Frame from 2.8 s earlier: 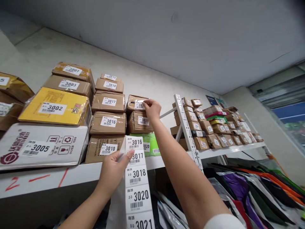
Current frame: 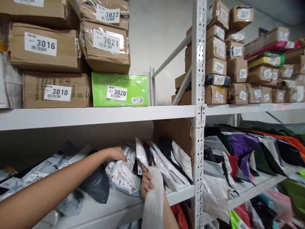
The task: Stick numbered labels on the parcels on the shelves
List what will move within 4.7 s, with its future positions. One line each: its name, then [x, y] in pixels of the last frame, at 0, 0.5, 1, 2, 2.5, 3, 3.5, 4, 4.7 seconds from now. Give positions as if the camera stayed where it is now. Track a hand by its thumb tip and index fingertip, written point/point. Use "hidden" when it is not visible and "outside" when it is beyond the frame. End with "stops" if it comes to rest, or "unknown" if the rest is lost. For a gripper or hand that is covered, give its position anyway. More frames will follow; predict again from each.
strip of numbered labels: [153, 200] [126, 214] [127, 214] [124, 213] [140, 195] [139, 195] [125, 208] [118, 214] [124, 212]
pale blue-grey mailer bag: [126, 174] [122, 176] [127, 173] [124, 172] [125, 169] [127, 168] [123, 162] stops
black mailer bag: [147, 153] [150, 162] stops
label 3016: hidden hidden hidden hidden hidden hidden [123, 200] [120, 187] [126, 189]
label 3017: hidden hidden hidden hidden hidden hidden [127, 216] [120, 204] [124, 206]
label 3018: hidden hidden hidden hidden hidden hidden hidden [118, 221] [122, 226]
left hand: [126, 160]/[120, 160] [118, 163]/[116, 162] [120, 161]/[129, 161] [117, 176]/[121, 168] [111, 170]/[119, 169] [123, 166]/[118, 169] [129, 169]/[127, 171] [124, 184]/[121, 185] [112, 174]/[121, 166]
right hand: [152, 163]/[143, 166] [126, 196]/[129, 188] [126, 189]/[130, 174] [121, 194]/[129, 174] [141, 183]/[138, 172] [140, 186]/[137, 170] [129, 185]/[135, 176] [129, 183]/[137, 178] [131, 187]/[138, 179]

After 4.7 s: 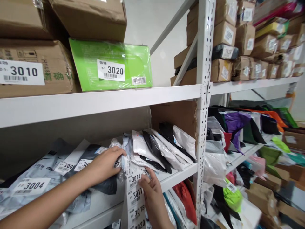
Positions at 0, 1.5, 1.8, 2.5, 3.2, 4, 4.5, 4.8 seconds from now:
strip of numbered labels: [136, 200] [146, 203] [156, 202] [156, 194] [156, 185] [173, 179] [152, 197] [147, 204]
pale blue-grey mailer bag: [128, 156] [134, 162] [138, 159] [135, 165] [136, 166] [135, 164] [127, 164] [127, 164]
small white mailer bag: [140, 145] [140, 145] [144, 143] [141, 145] [141, 145] [141, 145] [144, 142] [146, 141]
label 3016: [135, 178] hidden hidden hidden hidden hidden [145, 173] [140, 186]
label 3017: [135, 195] hidden hidden hidden hidden hidden [148, 187] [144, 198]
label 3018: [137, 213] hidden hidden hidden hidden hidden [152, 199] [150, 209]
label 3020: [138, 225] hidden hidden hidden hidden hidden [156, 211] [155, 220]
left hand: [117, 167]/[125, 157] [129, 154]/[128, 157] [135, 142]/[133, 147] [122, 155]/[129, 157] [133, 170]/[137, 168] [136, 162]/[137, 163] [139, 145]/[142, 144] [141, 143]/[142, 145]
right hand: [140, 176]/[144, 167] [150, 177]/[149, 166] [157, 176]/[153, 164] unknown

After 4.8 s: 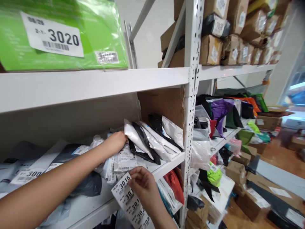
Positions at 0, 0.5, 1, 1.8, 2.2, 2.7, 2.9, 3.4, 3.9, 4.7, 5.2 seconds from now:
strip of numbered labels: [132, 204] [131, 206] [123, 197] [136, 196] [135, 191] [119, 203] [121, 202] [137, 190] [130, 186] [135, 186] [138, 196]
small white mailer bag: [132, 135] [124, 165] [122, 161] [117, 169] [107, 181] [99, 176] [99, 176] [99, 176] [99, 176] [117, 169] [123, 164]
black mailer bag: [144, 141] [142, 145] [139, 144] [139, 144] [139, 144] [139, 144] [139, 144] [124, 152] [111, 163] stops
white mailer with red print: hidden [133, 143] [123, 144] [123, 144] [123, 144] [123, 144] [123, 144] [123, 144] [123, 144] [123, 144] [128, 144]
label 3016: [122, 186] [120, 187] [121, 163] [123, 163] [120, 175] [119, 163] [119, 163] hidden hidden hidden hidden
label 3017: [128, 197] [127, 198] [121, 180] [130, 174] [134, 161] [114, 187] [115, 187] [128, 170] [127, 159] stops
label 3018: [134, 208] [133, 209] [123, 195] [137, 192] [137, 177] [120, 202] [122, 201] [136, 185] [129, 172] [134, 175] [133, 183]
label 3020: [140, 219] [138, 220] [124, 210] [137, 212] [137, 193] [122, 216] [125, 215] [140, 200] [130, 186] [138, 192] [139, 201]
label 3021: [142, 221] [133, 223] [124, 225] [132, 213] [135, 208] [138, 211] [139, 212] [143, 216] [129, 199] [139, 208] [146, 214]
left hand: [127, 137]/[129, 140] [127, 154]/[127, 150] unknown
right hand: [126, 180]/[131, 174] [126, 181]/[135, 177] [126, 161]/[138, 171] [132, 165]/[132, 155] [136, 159]/[137, 157] [112, 183]/[122, 179] [113, 178]/[124, 175] [129, 167]/[131, 163] [128, 157]/[130, 160] [128, 159]/[134, 167] [133, 185]/[138, 184]

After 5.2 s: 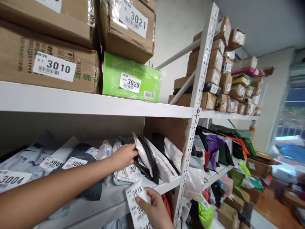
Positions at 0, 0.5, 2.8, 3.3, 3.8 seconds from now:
strip of numbered labels: [139, 206] [147, 192] [152, 176] hidden hidden
white mailer with red print: [142, 153] [146, 144] [138, 156] [136, 159] [132, 156]
black mailer bag: [151, 159] [151, 159] [159, 144] [156, 148] [154, 152]
label 3018: [135, 193] [153, 161] hidden hidden hidden
label 3020: [139, 212] [153, 174] [152, 175] hidden hidden
label 3021: [144, 225] [150, 186] hidden hidden hidden
left hand: [133, 160]/[135, 155] [136, 162]/[147, 155] [134, 160]/[142, 162] [138, 160]/[142, 161] [145, 154]/[141, 159]
right hand: [138, 193]/[138, 196] [152, 164]/[150, 159] [157, 175]/[154, 180] unknown

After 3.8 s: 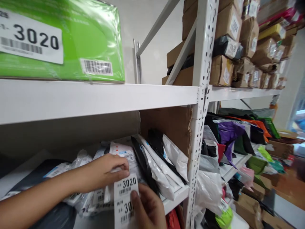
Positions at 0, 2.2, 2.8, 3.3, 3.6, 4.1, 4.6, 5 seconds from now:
strip of numbered labels: hidden [145, 228] [134, 213] outside outside outside outside [160, 226]
black mailer bag: [142, 163] [134, 190] [123, 170] [123, 214] stops
white plastic mailer bag: [158, 172] [158, 172] [158, 172] [156, 176] [147, 178] [142, 186] stops
label 3021: hidden [144, 213] [136, 180] hidden hidden hidden hidden hidden
label 3023: hidden hidden hidden hidden outside [162, 228] [157, 202] [158, 200]
label 3024: hidden hidden hidden hidden hidden outside [159, 214] [158, 213]
left hand: [126, 172]/[124, 177] [126, 174]/[133, 176] [143, 176]/[131, 177] [136, 172]/[145, 156] [135, 175]/[138, 188] [160, 195]/[150, 189] [162, 183]/[151, 184] [154, 182]/[145, 186]

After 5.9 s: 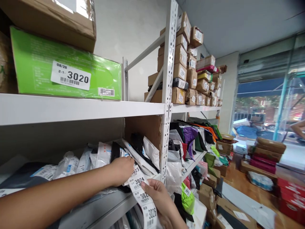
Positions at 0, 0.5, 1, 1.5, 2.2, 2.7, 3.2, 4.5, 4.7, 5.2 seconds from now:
strip of numbered labels: [144, 200] [158, 188] [159, 185] [147, 186] [142, 189] [146, 203] [145, 199] [149, 197] [155, 200] [148, 183]
white plastic mailer bag: [128, 172] [135, 175] [131, 175] stops
thin white mailer bag: [140, 158] [138, 154] [140, 150] [140, 155] [140, 155] [140, 155] [140, 155] [140, 155] [141, 155] [129, 172]
label 3024: [138, 183] [140, 178] [142, 174] [144, 170] [140, 164] [142, 170] [143, 169] [140, 170] stops
left hand: [131, 171]/[129, 172] [140, 169]/[137, 165] [137, 160]/[139, 162] [144, 160]/[146, 161] [141, 164]/[140, 164] [141, 163]/[140, 163] unknown
right hand: [142, 182]/[143, 190] [155, 164]/[150, 163] [158, 164]/[152, 161] [147, 169]/[143, 169] [145, 165]/[143, 171] [143, 169]/[142, 171] [143, 173]/[142, 169] [143, 167]/[143, 173] [148, 182]/[145, 185] [148, 162]/[146, 161]

